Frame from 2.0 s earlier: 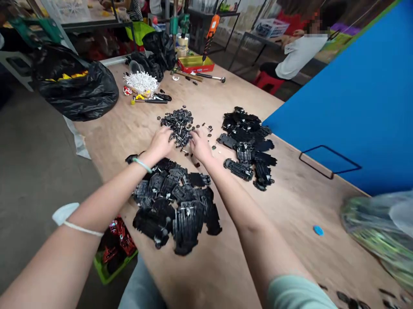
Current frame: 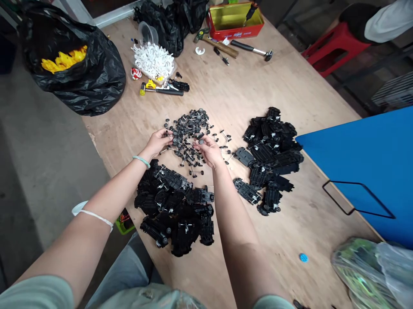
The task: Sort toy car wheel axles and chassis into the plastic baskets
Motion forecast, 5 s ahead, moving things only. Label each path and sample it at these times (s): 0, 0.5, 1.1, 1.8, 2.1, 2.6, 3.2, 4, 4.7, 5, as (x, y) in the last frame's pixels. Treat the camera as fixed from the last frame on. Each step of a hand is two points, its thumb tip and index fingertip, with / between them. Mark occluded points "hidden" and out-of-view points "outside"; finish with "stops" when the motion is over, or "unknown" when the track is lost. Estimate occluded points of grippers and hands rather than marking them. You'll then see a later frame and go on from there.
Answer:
left hand: (173, 138)/(172, 134) (176, 137)/(176, 134) (181, 129)/(179, 131) (185, 131)/(186, 129) (182, 124)/(184, 122) (184, 114)/(185, 109) (177, 142)/(176, 134) (158, 138)/(161, 133) (175, 147)/(174, 144) (161, 144)/(164, 143)
right hand: (196, 143)/(198, 139) (204, 139)/(210, 137) (189, 140)/(190, 139) (202, 133)/(202, 125) (210, 145)/(211, 140) (217, 143)/(213, 141) (201, 139)/(201, 135) (207, 141)/(202, 138) (184, 145)/(179, 138) (195, 139)/(194, 136)

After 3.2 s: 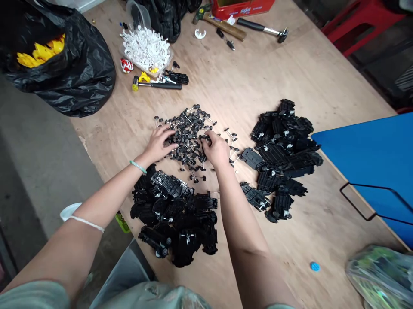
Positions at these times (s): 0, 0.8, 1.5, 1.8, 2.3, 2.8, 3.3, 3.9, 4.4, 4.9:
handful of black wheel axles: hidden hidden hidden hidden hidden hidden (211, 190) hidden hidden (188, 171)
left hand: (175, 144)/(174, 136) (154, 140)/(157, 135) (173, 150)/(172, 146) (158, 147)/(161, 145) (164, 154)/(165, 146) (169, 152)/(169, 149) (176, 164)/(179, 160) (143, 141)/(143, 135) (153, 142)/(158, 135) (176, 159)/(180, 153)
right hand: (202, 141)/(201, 135) (209, 142)/(204, 138) (183, 148)/(178, 139) (195, 141)/(194, 137) (204, 162)/(206, 158) (203, 185)/(202, 180) (215, 184)/(215, 177) (177, 154)/(169, 143) (177, 153)/(171, 149) (186, 166)/(189, 163)

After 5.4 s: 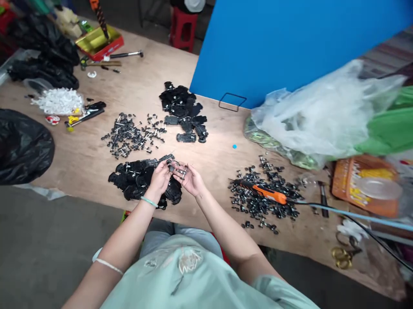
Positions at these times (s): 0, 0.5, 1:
handful of black wheel axles: (176, 168) (216, 197) hidden
left hand: (172, 165)/(170, 162) (208, 185)/(214, 183) (229, 196)/(237, 199)
right hand: (186, 164)/(180, 164) (237, 201)/(227, 196) (259, 208)/(254, 206)

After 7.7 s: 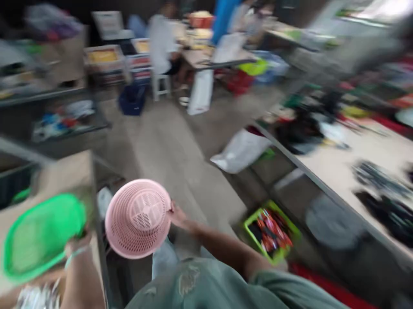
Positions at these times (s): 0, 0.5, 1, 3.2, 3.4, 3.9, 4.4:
pink round plastic basket: (138, 218) (250, 234) outside outside outside outside outside
green plastic basket: hidden hidden (385, 277) outside stops
right hand: (166, 213)/(163, 202) (253, 251)/(254, 238) outside outside outside outside outside

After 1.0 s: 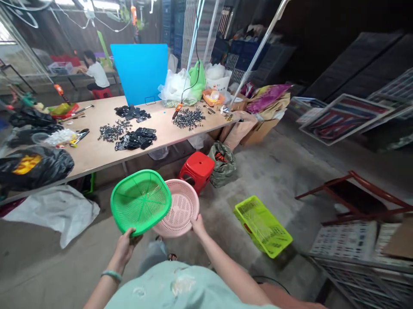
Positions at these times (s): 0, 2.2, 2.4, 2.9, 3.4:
pink round plastic basket: (176, 208) (171, 123) (170, 123) (168, 124) (166, 130)
green plastic basket: (141, 202) (159, 110) stops
orange electric screwdriver: (177, 110) (177, 110) (182, 107) (186, 100) (171, 105)
left hand: (136, 228)/(134, 227) (162, 119)/(160, 120) (160, 120)/(160, 121) (157, 120)/(156, 122) (156, 120)/(153, 121)
right hand: (188, 215)/(190, 211) (180, 112)/(185, 113) (178, 105)/(182, 108) (182, 100)/(185, 100) (172, 106)/(174, 103)

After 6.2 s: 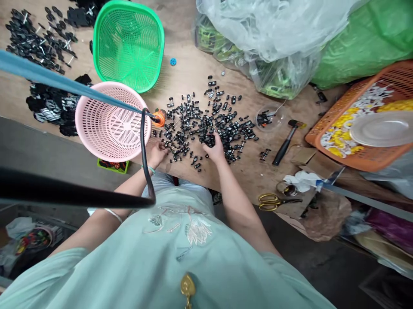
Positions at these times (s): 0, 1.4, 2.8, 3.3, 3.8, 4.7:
handful of black wheel axles: (208, 139) (102, 123) (121, 128) stops
handful of black wheel axles: hidden hidden (174, 141) (171, 143) (176, 150) (194, 158)
left hand: (171, 149)/(166, 145) (107, 123)/(110, 118) (163, 146)/(169, 138) (173, 152)/(170, 134) (174, 142)/(171, 134) (175, 169)/(172, 150)
right hand: (203, 144)/(207, 133) (112, 132)/(102, 123) (178, 151)/(180, 138) (175, 149)/(175, 138) (183, 149)/(181, 145) (184, 154)/(188, 150)

